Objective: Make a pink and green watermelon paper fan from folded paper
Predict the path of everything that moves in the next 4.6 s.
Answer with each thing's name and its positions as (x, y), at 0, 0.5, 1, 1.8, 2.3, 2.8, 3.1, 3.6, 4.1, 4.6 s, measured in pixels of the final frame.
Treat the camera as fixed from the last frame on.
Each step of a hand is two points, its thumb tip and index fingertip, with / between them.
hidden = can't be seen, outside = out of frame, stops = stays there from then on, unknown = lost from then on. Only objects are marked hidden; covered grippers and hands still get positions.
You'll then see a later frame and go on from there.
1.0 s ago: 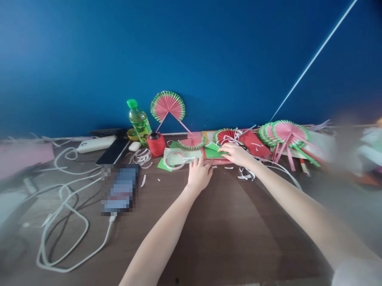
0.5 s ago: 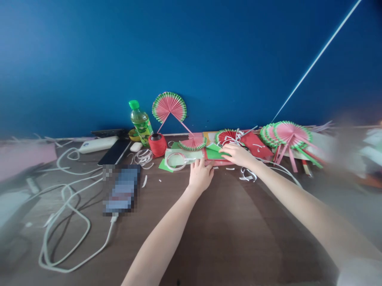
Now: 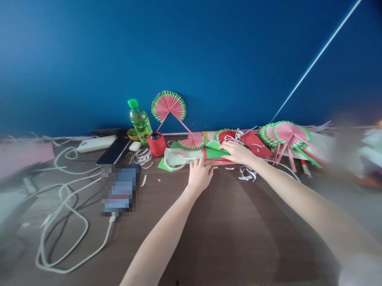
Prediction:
left hand: (211, 169)/(213, 161) (211, 169)/(213, 162) (211, 168)/(213, 161) (211, 168)/(213, 161) (211, 169)/(211, 160) (211, 169)/(208, 158) (211, 168)/(208, 155) (211, 169)/(210, 160) (208, 167)/(209, 162) (205, 161)/(206, 159)

